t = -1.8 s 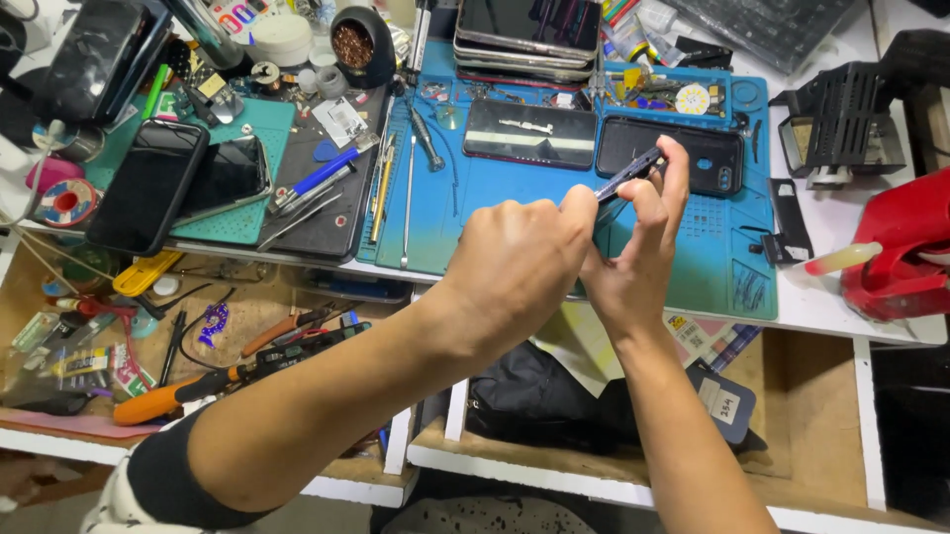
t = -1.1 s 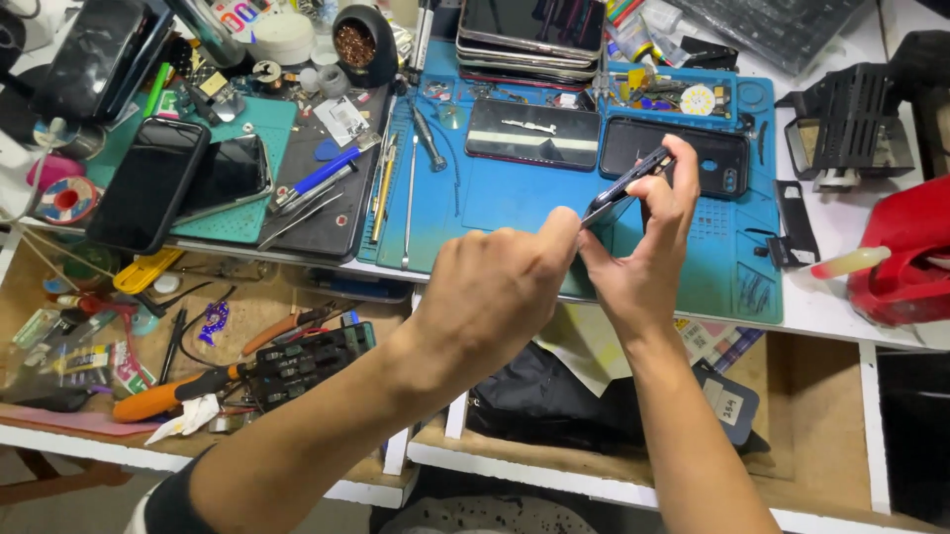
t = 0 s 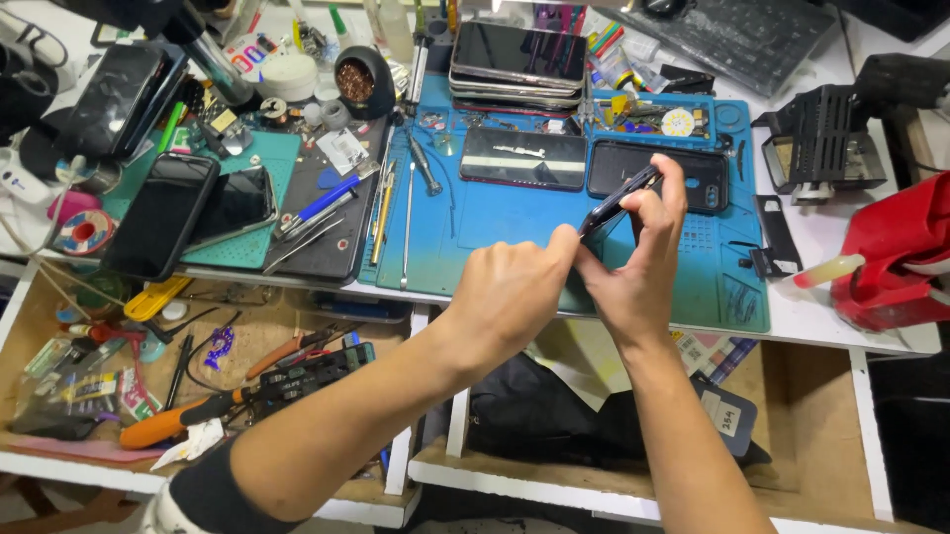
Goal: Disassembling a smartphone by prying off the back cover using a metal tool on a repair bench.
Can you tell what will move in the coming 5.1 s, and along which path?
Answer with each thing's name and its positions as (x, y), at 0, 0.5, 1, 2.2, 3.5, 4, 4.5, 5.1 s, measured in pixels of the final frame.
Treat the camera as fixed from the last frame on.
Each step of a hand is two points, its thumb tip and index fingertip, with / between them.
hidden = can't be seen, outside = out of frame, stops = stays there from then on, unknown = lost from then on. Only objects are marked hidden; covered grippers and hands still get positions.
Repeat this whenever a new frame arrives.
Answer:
dark smartphone with white stickers on its back cover: (617, 202) (613, 202) (607, 203) (601, 212) (609, 216) (597, 206) (601, 206) (579, 208)
flat metal pry blade with red and white label: (585, 233) (573, 236) (574, 233) hidden hidden (477, 261) stops
left hand: (539, 261)/(550, 264) (529, 264)/(536, 270) (544, 253)/(542, 261) (502, 243)/(496, 246) (601, 203)/(640, 149) (587, 188)/(633, 117) (591, 188)/(640, 122) (571, 179)/(607, 143)
right hand: (572, 225)/(629, 199) (596, 242)/(633, 193) (627, 249)/(617, 194) (580, 234)/(622, 199) (573, 246)/(640, 207) (555, 238)/(638, 212) (554, 239)/(634, 213) (587, 248)/(688, 173)

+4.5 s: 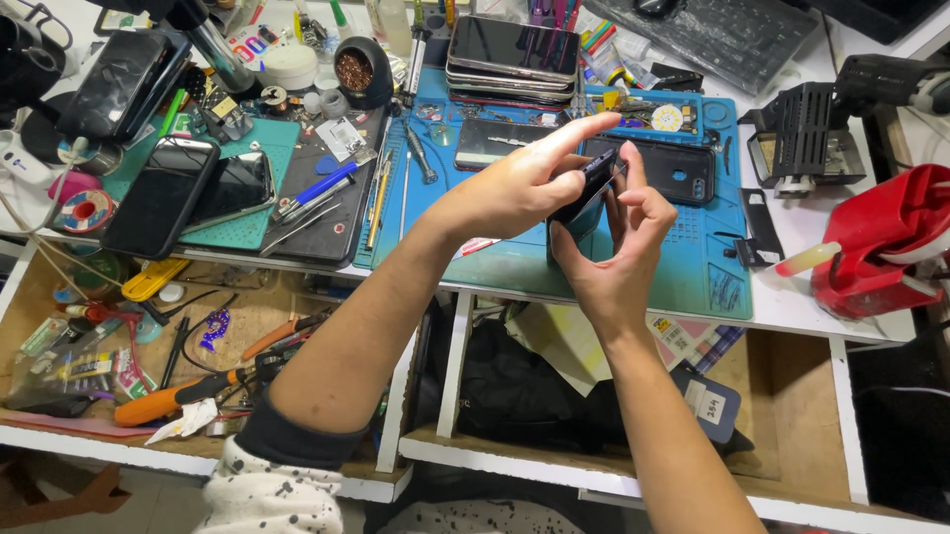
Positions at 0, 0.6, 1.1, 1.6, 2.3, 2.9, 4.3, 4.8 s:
dark smartphone with white stickers on its back cover: (588, 193) (568, 196) (589, 210) (602, 227) (590, 214) (581, 218) (595, 205) (589, 211)
left hand: (579, 175)/(626, 113) (560, 167)/(595, 134) (531, 258)/(518, 208) (571, 285)/(603, 259) (545, 264)/(566, 229) (534, 256)/(557, 233) (555, 261)/(586, 203) (557, 259)/(574, 244)
right hand: (543, 224)/(619, 199) (575, 233)/(671, 163) (671, 222)/(599, 185) (647, 222)/(573, 213) (570, 232)/(589, 200) (562, 237)/(584, 197) (562, 237)/(588, 192) (588, 238)/(569, 237)

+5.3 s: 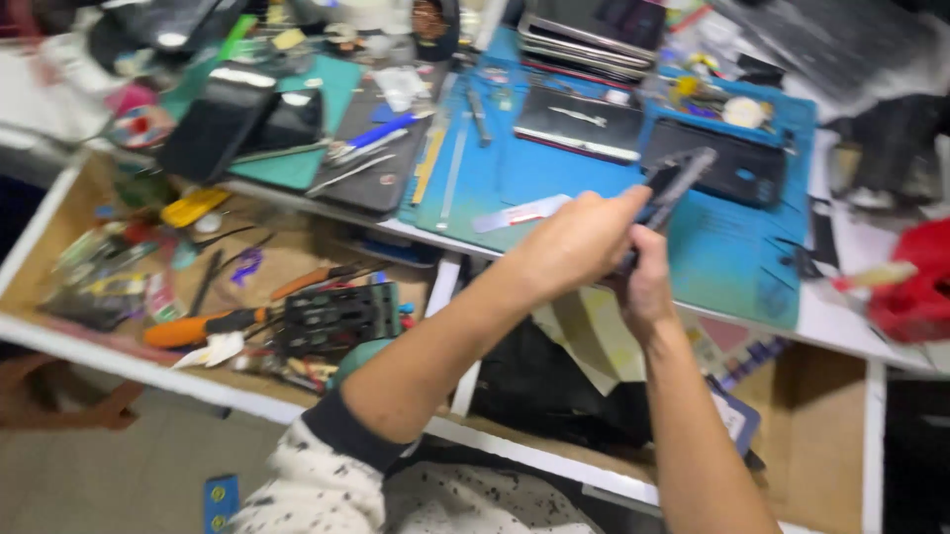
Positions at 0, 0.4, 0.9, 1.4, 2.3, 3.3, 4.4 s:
dark smartphone with white stickers on its back cover: (665, 200) (659, 197) (657, 198) (653, 194) (649, 203) (661, 199) (648, 211)
left hand: (626, 234)/(639, 207) (609, 227)/(662, 178) (603, 230)/(654, 181) (619, 229)/(657, 169) (614, 222)/(664, 181) (636, 216)/(673, 170) (623, 195)/(663, 148)
right hand: (633, 229)/(610, 225) (636, 214)/(598, 197) (643, 210)/(598, 208) (630, 218)/(625, 179) (641, 212)/(631, 183) (660, 195)/(637, 178) (646, 211)/(627, 176)

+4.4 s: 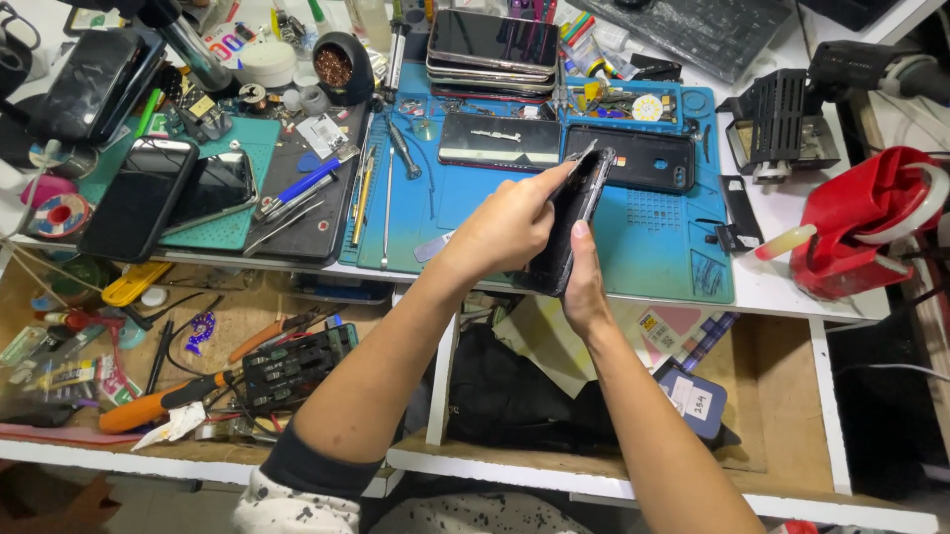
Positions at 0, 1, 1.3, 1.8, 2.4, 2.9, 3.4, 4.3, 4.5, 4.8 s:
dark smartphone with white stickers on its back cover: (572, 218) (577, 215) (582, 215) (577, 217) (567, 215) (564, 214) (559, 217) (540, 212) (577, 210) (587, 207)
left hand: (544, 206)/(575, 156) (552, 206)/(569, 194) (552, 201)/(567, 196) (555, 196)/(561, 201) (547, 195)/(548, 205) (544, 190)/(549, 204) (536, 186)/(543, 203) (541, 225)/(552, 178) (546, 252)/(575, 178) (532, 246)/(578, 190)
right hand: (565, 219)/(549, 187) (569, 215)/(551, 188) (568, 221)/(537, 199) (573, 217)/(533, 207) (561, 216)/(538, 201) (574, 205)/(529, 211) (574, 201)/(530, 212) (550, 212)/(541, 179) (589, 209)/(583, 164) (595, 207)/(556, 201)

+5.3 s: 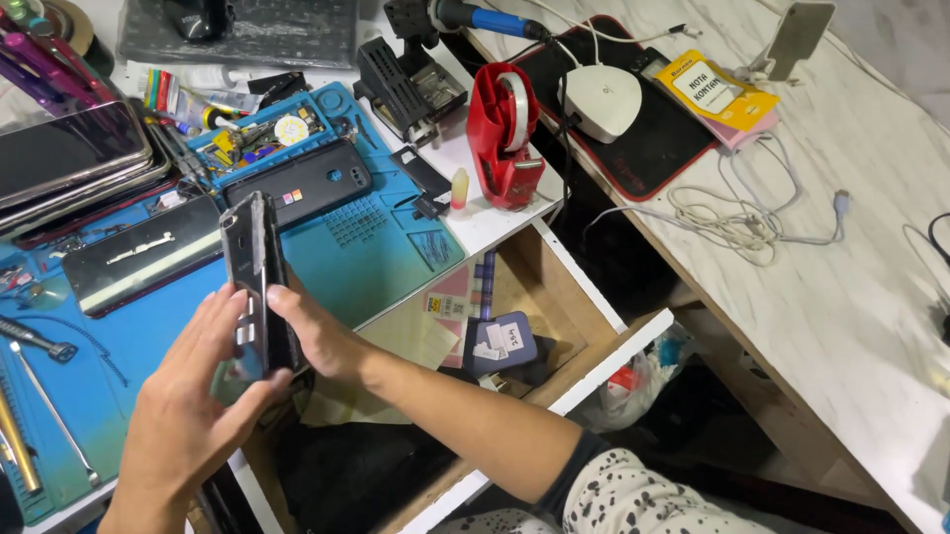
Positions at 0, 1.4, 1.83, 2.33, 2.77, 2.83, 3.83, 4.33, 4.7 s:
dark smartphone with white stickers on its back cover: (258, 286) (270, 263) (282, 250) hidden hidden hidden (263, 280) (278, 266) (277, 261)
left hand: (274, 380)/(242, 296) (277, 284)/(196, 230) (281, 275)/(220, 206) (365, 96)/outside (417, 14)/outside (455, 22)/outside (238, 307)/(229, 263) (234, 304)/(212, 256) (258, 292)/(233, 243)
right hand: (265, 291)/(225, 273) (321, 270)/(249, 248) (326, 251)/(265, 238) (295, 219)/(231, 234) (310, 216)/(251, 228) (311, 223)/(252, 235) (275, 279)/(249, 266) (300, 265)/(257, 272) (290, 269)/(252, 271)

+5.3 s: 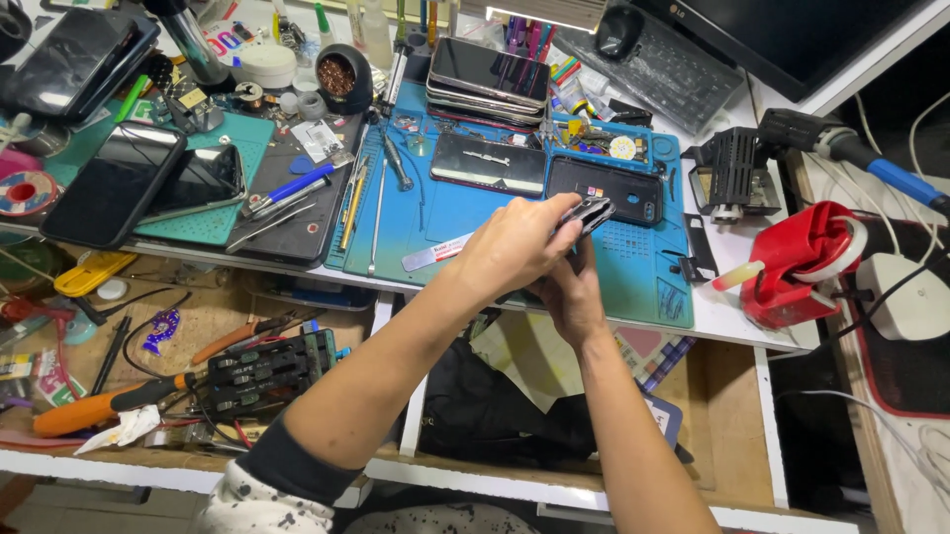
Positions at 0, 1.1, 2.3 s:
left hand: (575, 225)/(581, 205) (593, 209)/(589, 186) (530, 252)/(548, 208)
right hand: (549, 251)/(560, 219) (542, 253)/(552, 213) (570, 239)/(594, 199)

